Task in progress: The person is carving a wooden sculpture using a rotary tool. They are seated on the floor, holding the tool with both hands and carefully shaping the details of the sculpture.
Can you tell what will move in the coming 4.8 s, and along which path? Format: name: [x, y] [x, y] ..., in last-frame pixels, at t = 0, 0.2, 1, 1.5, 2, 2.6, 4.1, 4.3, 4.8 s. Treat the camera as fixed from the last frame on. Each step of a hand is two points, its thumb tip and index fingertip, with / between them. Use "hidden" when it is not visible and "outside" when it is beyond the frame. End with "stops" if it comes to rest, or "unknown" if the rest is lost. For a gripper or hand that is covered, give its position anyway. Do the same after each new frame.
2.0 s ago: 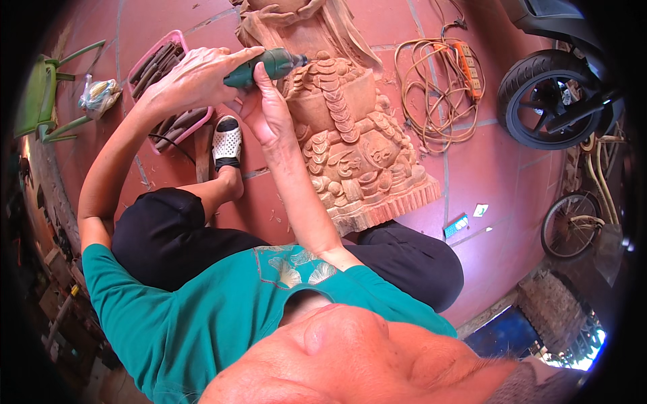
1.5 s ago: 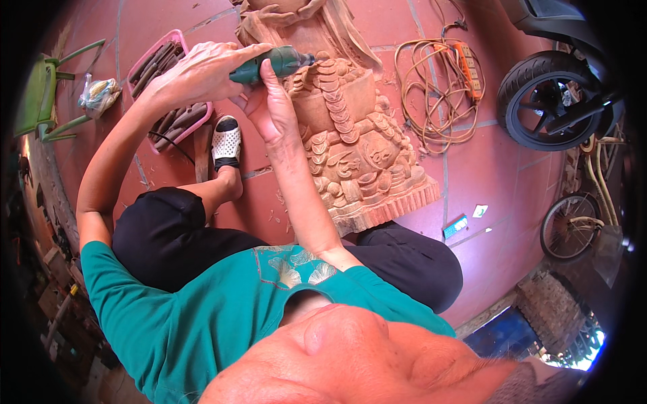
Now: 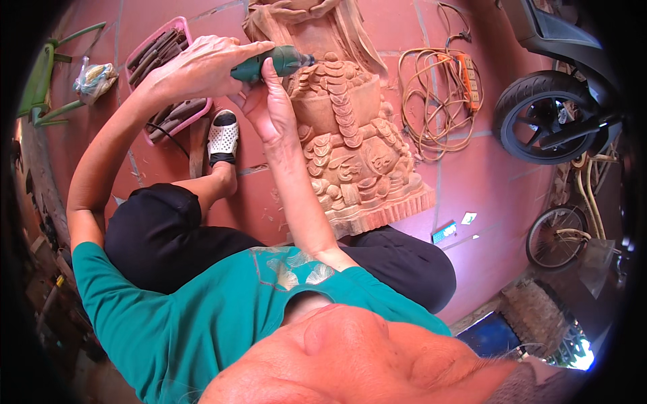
left hand: [232, 91]/[272, 41] [224, 96]/[261, 41] [227, 87]/[255, 38] [227, 90]/[259, 39] [225, 90]/[259, 41] [223, 96]/[258, 42] [219, 93]/[257, 43] [226, 95]/[264, 42] [237, 89]/[277, 38]

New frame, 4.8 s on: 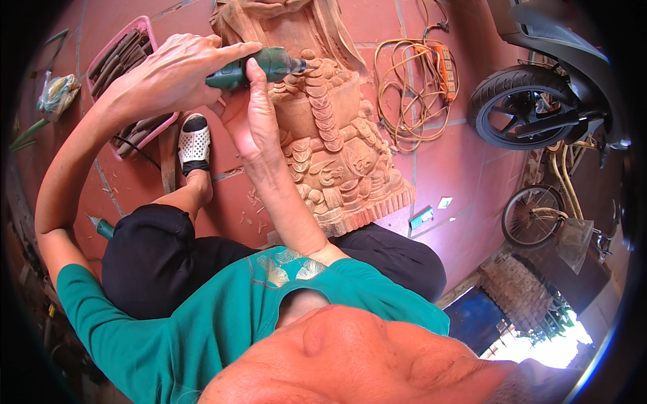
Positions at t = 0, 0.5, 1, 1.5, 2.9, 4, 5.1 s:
green rotary tool: [257, 69] [269, 63] [263, 69] [247, 72] [263, 82] [240, 88] [235, 89]
left hand: [209, 100]/[253, 41] [221, 91]/[267, 36] [210, 98]/[263, 41] [201, 110]/[247, 43] [210, 108]/[262, 55] [195, 114]/[236, 60] [189, 118]/[226, 62]
right hand: [255, 63]/[235, 52] [274, 56]/[249, 45] [266, 59]/[242, 49] [248, 65]/[224, 57] [267, 73]/[241, 62] [239, 83]/[219, 71] [230, 84]/[213, 74]

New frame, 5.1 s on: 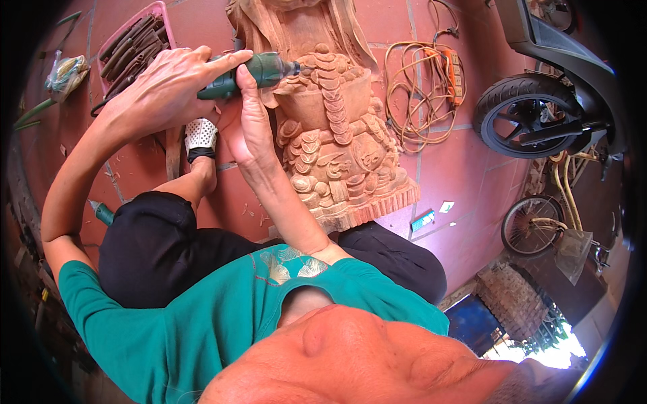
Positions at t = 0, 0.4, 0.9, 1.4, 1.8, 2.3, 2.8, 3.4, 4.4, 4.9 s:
green rotary tool: [250, 75] [251, 71] [249, 71] [242, 74] [243, 72] [241, 75] [247, 75] [245, 94] [253, 94] [253, 89]
left hand: [201, 100]/[242, 48] [207, 104]/[247, 46] [206, 106]/[244, 46] [198, 104]/[235, 48] [199, 103]/[235, 49] [198, 101]/[234, 50] [203, 104]/[241, 49] [218, 129]/[230, 77] [226, 125]/[238, 76] [226, 121]/[238, 72]
right hand: [246, 70]/[228, 59] [249, 66]/[232, 55] [245, 67]/[229, 56] [239, 69]/[225, 59] [239, 67]/[228, 57] [238, 71]/[223, 62] [241, 71]/[227, 61] [229, 97]/[233, 84] [243, 92]/[241, 85] [242, 89]/[243, 81]

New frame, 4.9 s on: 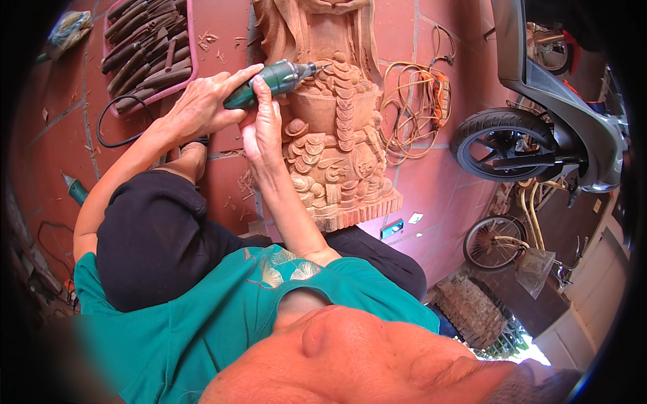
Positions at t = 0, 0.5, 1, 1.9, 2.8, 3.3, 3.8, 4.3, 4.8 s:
right hand: [259, 81]/[258, 72] [260, 80]/[258, 71] [259, 80]/[257, 69] [260, 79]/[261, 67] [255, 81]/[251, 76] [253, 83]/[246, 79] [252, 83]/[249, 78] [254, 82]/[253, 74] [255, 81]/[253, 73]

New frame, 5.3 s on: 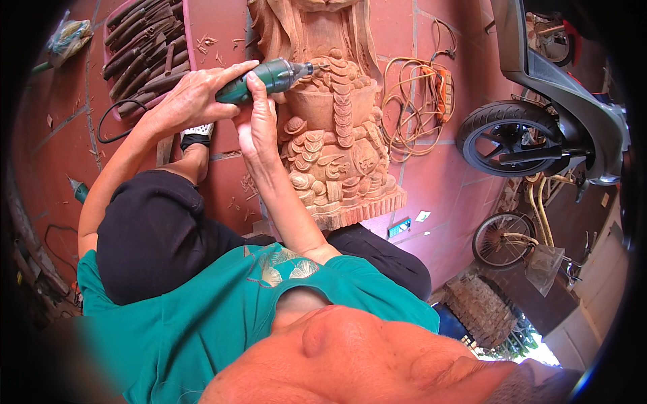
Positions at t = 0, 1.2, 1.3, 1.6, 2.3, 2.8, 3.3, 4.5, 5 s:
left hand: [228, 108]/[253, 60] [222, 113]/[245, 63] stops
right hand: [253, 78]/[251, 69] [247, 81]/[244, 73] stops

